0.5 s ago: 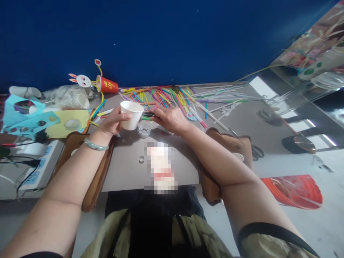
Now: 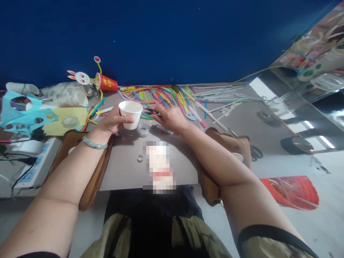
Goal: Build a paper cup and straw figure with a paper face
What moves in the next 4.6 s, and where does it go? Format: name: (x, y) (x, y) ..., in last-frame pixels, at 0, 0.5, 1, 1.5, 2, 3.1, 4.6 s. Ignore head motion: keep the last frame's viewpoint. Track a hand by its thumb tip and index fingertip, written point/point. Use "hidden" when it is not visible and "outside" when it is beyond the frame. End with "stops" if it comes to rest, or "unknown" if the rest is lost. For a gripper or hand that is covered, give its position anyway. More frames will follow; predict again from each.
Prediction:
white paper cup: (130, 115) (131, 117) (132, 117) (132, 116) (133, 115) (132, 109) (134, 109)
black thread snips: (150, 113) (151, 115) (151, 118) (151, 118) (154, 106) (150, 112) (150, 110)
left hand: (136, 121)/(139, 108) (136, 122)/(140, 105) (138, 122)/(142, 105) (139, 122)/(142, 104) (140, 121)/(139, 102) (137, 115)/(140, 105) (147, 122)/(145, 103)
right hand: (151, 115)/(155, 111) (151, 119)/(154, 114) (150, 121)/(151, 113) (150, 121)/(152, 114) (153, 108)/(158, 113) (149, 115)/(151, 114) (149, 113)/(151, 115)

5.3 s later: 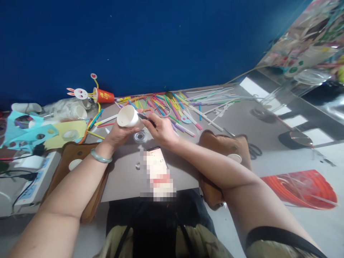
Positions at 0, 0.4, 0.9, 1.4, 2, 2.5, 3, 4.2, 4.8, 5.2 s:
black thread snips: (145, 118) (145, 118) (146, 118) (146, 117) (145, 117) (145, 117) (153, 119) (152, 118) (149, 121) (148, 119)
left hand: (142, 129)/(139, 111) (140, 129)/(140, 113) (139, 128)/(140, 112) (138, 129)/(141, 115) (136, 128)/(139, 118) (136, 127)/(139, 115) (139, 132)/(142, 118) (141, 131)/(134, 110) (138, 129)/(140, 114) (140, 126)/(136, 113)
right hand: (142, 120)/(145, 122) (143, 120)/(144, 120) (143, 120)/(144, 117) (143, 120)/(146, 121) (143, 120)/(147, 124) (143, 121)/(147, 124) (141, 122)/(150, 121) (144, 119)/(150, 116) (143, 125)/(147, 120) (142, 123)/(147, 121)

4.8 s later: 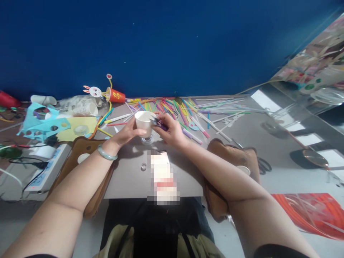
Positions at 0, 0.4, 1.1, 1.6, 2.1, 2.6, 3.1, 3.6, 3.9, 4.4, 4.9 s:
white paper cup: (144, 123) (142, 119) stops
black thread snips: (159, 124) (159, 122) (150, 125) stops
left hand: (147, 131)/(150, 116) (150, 127)/(146, 115) (149, 125)/(139, 110) (149, 128)/(138, 110) (148, 132)/(141, 114) (147, 133)/(143, 115) (148, 130)/(145, 116) (148, 129)/(140, 112) (149, 129)/(140, 109) (149, 130)/(139, 109) (148, 130)/(141, 112)
right hand: (152, 127)/(157, 123) (152, 125)/(156, 124) (151, 129)/(151, 128) (151, 129)/(153, 129) (152, 130)/(157, 134) (153, 129)/(159, 134) (152, 128)/(154, 131) (152, 129)/(154, 130) (152, 128)/(154, 129) (151, 129)/(153, 130) (151, 128)/(155, 133)

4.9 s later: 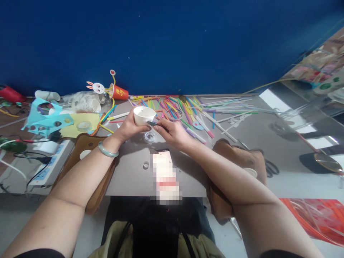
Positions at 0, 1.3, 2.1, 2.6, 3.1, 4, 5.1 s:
black thread snips: (154, 125) (155, 124) (154, 125) (154, 125) (154, 126) (155, 124) (170, 116)
left hand: (151, 128)/(144, 110) (152, 127)/(143, 106) (152, 129)/(144, 109) (151, 130)/(145, 112) (150, 129)/(144, 111) (152, 128)/(144, 108) (146, 115)/(141, 108)
right hand: (155, 126)/(159, 132) (155, 126)/(158, 130) (155, 127)/(159, 132) (155, 127)/(159, 132) (155, 129)/(158, 134) (155, 128)/(158, 132) (166, 108)/(170, 120)

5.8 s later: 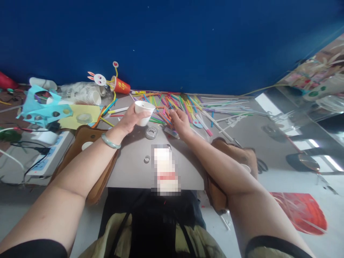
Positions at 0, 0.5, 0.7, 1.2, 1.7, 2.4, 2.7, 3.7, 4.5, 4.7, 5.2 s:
black thread snips: (173, 113) (177, 142) (179, 155) (185, 196) (177, 194) (173, 188) (172, 185) (176, 184) (205, 173) (209, 157) (216, 124)
smartphone: (166, 170) (166, 170) (166, 170) (166, 170) (166, 171) (166, 172) (166, 171) (168, 172) (181, 167) hidden hidden
pink straw: (162, 115) (135, 104) (134, 104) (136, 104) (136, 103) (137, 103) (136, 103) (133, 104) (133, 103) (133, 102) hidden
left hand: (151, 114)/(146, 105) (147, 105)/(142, 102) (145, 102)/(141, 101) (147, 109)/(143, 103) (146, 108)/(143, 102) (147, 108)/(143, 102) (146, 108)/(144, 101) (147, 108)/(144, 102) (148, 109)/(144, 103) (148, 109)/(144, 103) (150, 115)/(147, 103)
right hand: (169, 107)/(172, 117) (163, 112)/(174, 119) (170, 140)/(181, 139) (178, 189)/(191, 199) (159, 194)/(175, 192) (156, 192)/(171, 183) (154, 191)/(170, 183) (167, 188)/(176, 186) (189, 179)/(193, 172) unknown

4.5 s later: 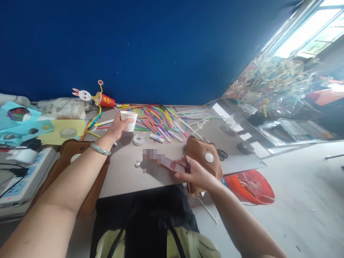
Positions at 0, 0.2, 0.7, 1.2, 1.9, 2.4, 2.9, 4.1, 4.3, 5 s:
white paper cup: (128, 120) (129, 120) (131, 120) (133, 119) (137, 123) (136, 122) (138, 125) (118, 112) stops
black thread snips: (186, 165) (187, 152) (188, 127) (189, 110) (153, 116) (148, 118) (157, 114) (148, 127) (140, 137) (132, 148)
smartphone: (168, 163) hidden hidden hidden (207, 126) stops
left hand: (135, 119)/(131, 114) (135, 119)/(131, 114) (137, 123)/(133, 114) (141, 127)/(134, 115) (143, 132)/(138, 117) (143, 130)/(135, 116) (141, 131)/(136, 113) (129, 117)/(118, 107) stops

